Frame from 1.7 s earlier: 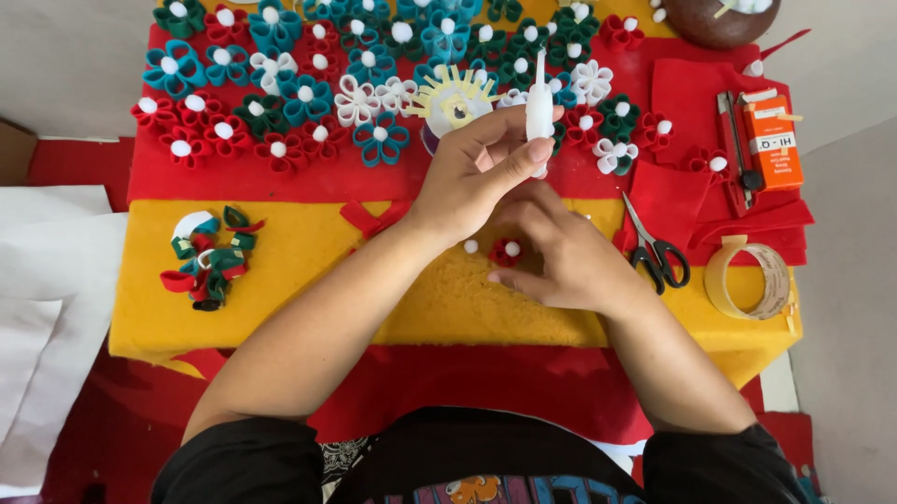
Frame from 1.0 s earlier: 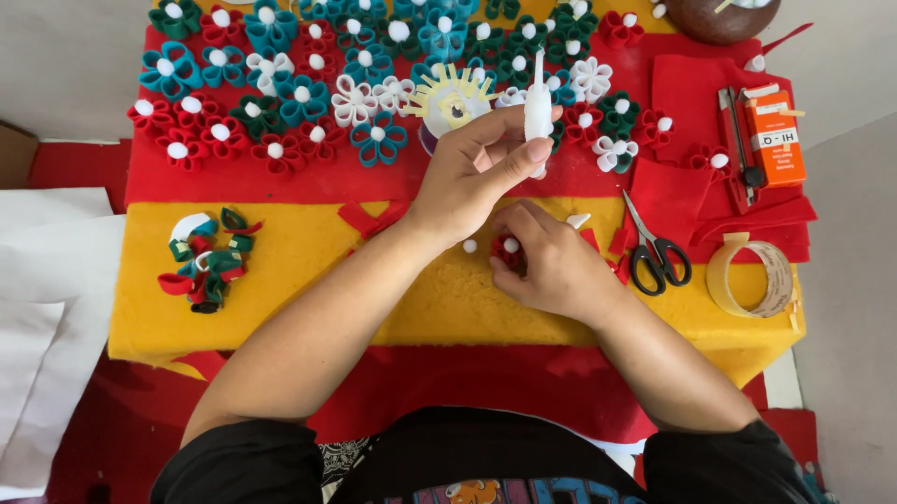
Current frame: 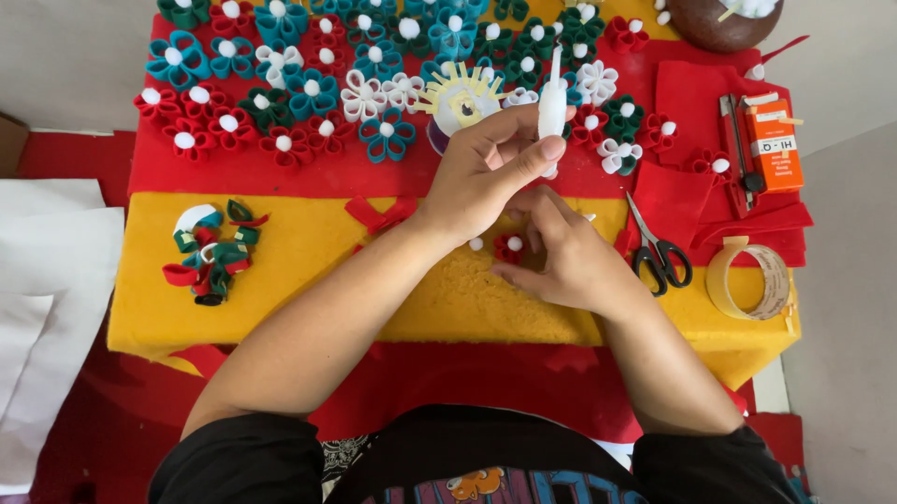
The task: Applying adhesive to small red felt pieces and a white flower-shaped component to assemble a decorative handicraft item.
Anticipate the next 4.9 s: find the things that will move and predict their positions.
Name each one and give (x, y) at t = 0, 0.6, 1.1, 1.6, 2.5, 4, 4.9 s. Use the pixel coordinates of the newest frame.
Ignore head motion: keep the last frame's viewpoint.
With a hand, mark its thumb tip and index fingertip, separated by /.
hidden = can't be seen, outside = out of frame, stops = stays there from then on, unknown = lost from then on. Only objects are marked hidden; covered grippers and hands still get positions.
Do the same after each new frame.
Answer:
white glue bottle: (552, 109) (554, 110) (551, 106) (552, 108) (554, 110) (485, 42) (490, 45)
left hand: (556, 145)/(568, 131) (559, 141)/(570, 130) (554, 144)/(571, 119) (558, 143)/(568, 129) (560, 142)/(571, 130) (501, 86)/(506, 55) (503, 90)/(507, 53)
right hand: (501, 269)/(508, 210) (489, 256)/(500, 208) (514, 270)/(492, 224) (501, 264)/(499, 237) (494, 267)/(486, 244) (502, 261)/(504, 239) (496, 267)/(518, 229)

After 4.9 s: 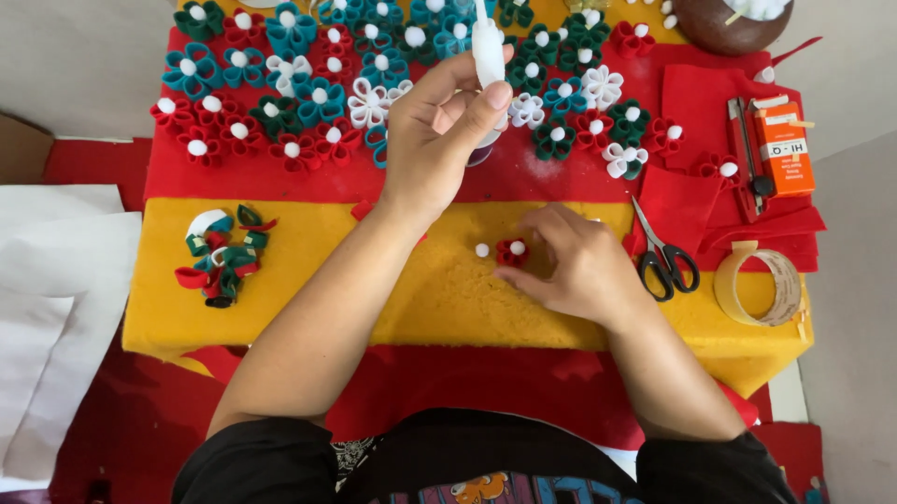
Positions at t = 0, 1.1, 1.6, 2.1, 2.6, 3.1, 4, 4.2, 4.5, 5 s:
red felt flower with white pompom: (513, 252) (514, 251) (514, 253) (514, 251) (512, 251) (580, 229) (643, 63) stops
right hand: (498, 271)/(519, 233) (496, 263)/(503, 219) (497, 275)/(499, 209) (514, 249)/(524, 247) (518, 247)/(522, 251) (592, 230)/(599, 226) (654, 50)/(659, 60) (669, 46)/(672, 46) (645, 71)/(639, 69) (624, 72)/(623, 73)

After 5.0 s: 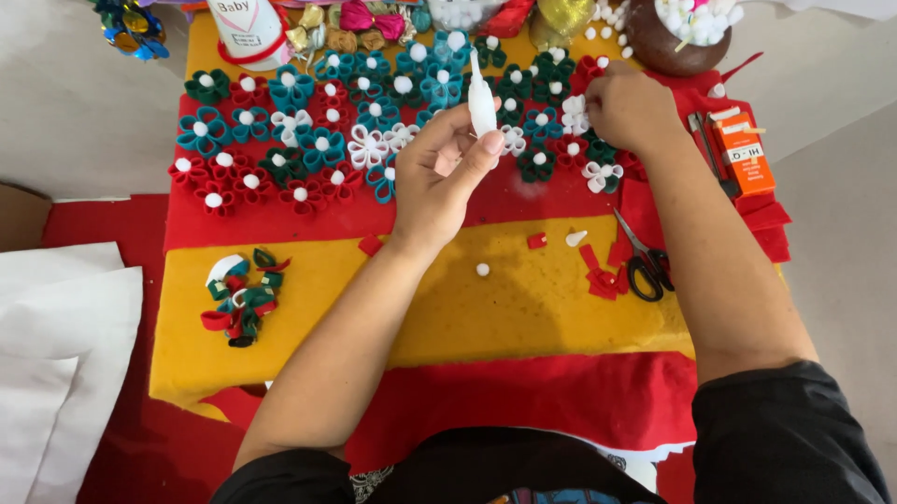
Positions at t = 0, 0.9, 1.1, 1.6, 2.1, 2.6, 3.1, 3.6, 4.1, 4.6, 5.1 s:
white glue bottle: (482, 106) (491, 111) (495, 115) (566, 221) (603, 240) (583, 257) (589, 253) (578, 260) (574, 285) stops
white felt flower: (577, 115) (549, 293) (515, 291) stops
left hand: (495, 143)/(496, 111) (503, 145)/(506, 119) (509, 148)/(512, 125) (578, 255)/(588, 207) (573, 266)/(568, 188) (554, 313)/(506, 255) (544, 306)/(510, 255) (528, 307)/(514, 270) stops
right hand: (592, 102)/(591, 102) (550, 275)/(534, 273) (530, 282)/(527, 279) (618, 220)/(591, 201) (630, 244)/(610, 226) (594, 261)/(586, 243) (605, 253)/(591, 242) (591, 259)/(583, 246) (566, 285)/(566, 269) stops

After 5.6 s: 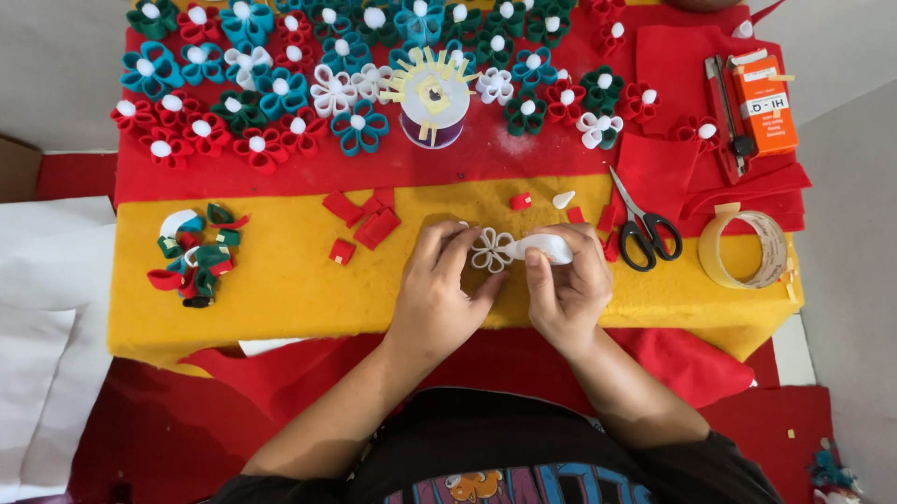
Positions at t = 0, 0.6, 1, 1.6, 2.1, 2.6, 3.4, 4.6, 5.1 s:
white glue bottle: (544, 249) (549, 248) (544, 249) (546, 250) (547, 252) (545, 251) (576, 214) (563, 222) (563, 222)
left hand: (503, 269)/(478, 230) (507, 272)/(478, 230) (508, 272)/(477, 229) (508, 270)/(475, 230) (506, 272)/(477, 229) (506, 272)/(476, 231) (495, 278)/(474, 228) (481, 269)/(476, 228) (480, 271)/(479, 233)
right hand: (535, 247)/(538, 233) (544, 246)/(547, 235) (536, 246)/(541, 235) (542, 247)/(545, 237) (540, 247)/(546, 237) (538, 247)/(544, 237) (574, 224)/(599, 204) (527, 281)/(543, 263) (499, 275)/(513, 261)

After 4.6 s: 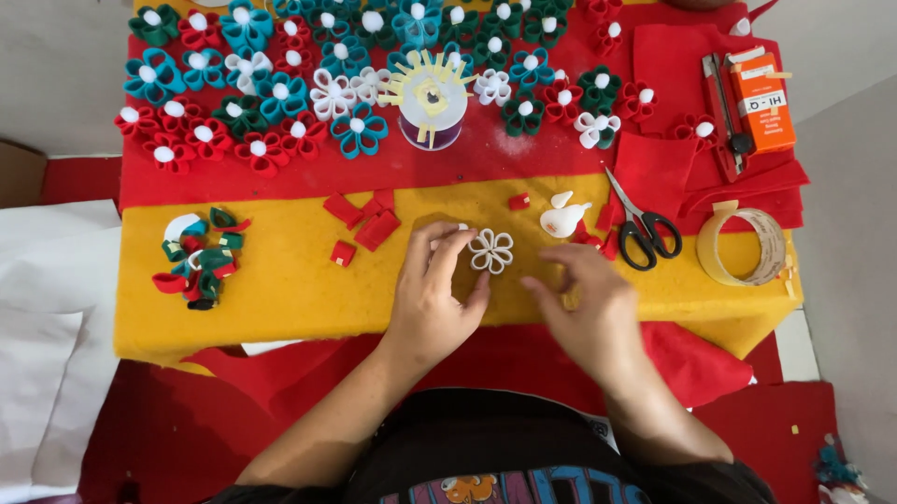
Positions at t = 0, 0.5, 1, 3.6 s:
left hand: (481, 269)/(475, 228) (480, 271)/(478, 233) (477, 270)/(477, 233) (440, 230)/(451, 224)
right hand: (527, 280)/(542, 262) (498, 274)/(512, 260) (494, 283)/(515, 247) (708, 249)/(756, 219)

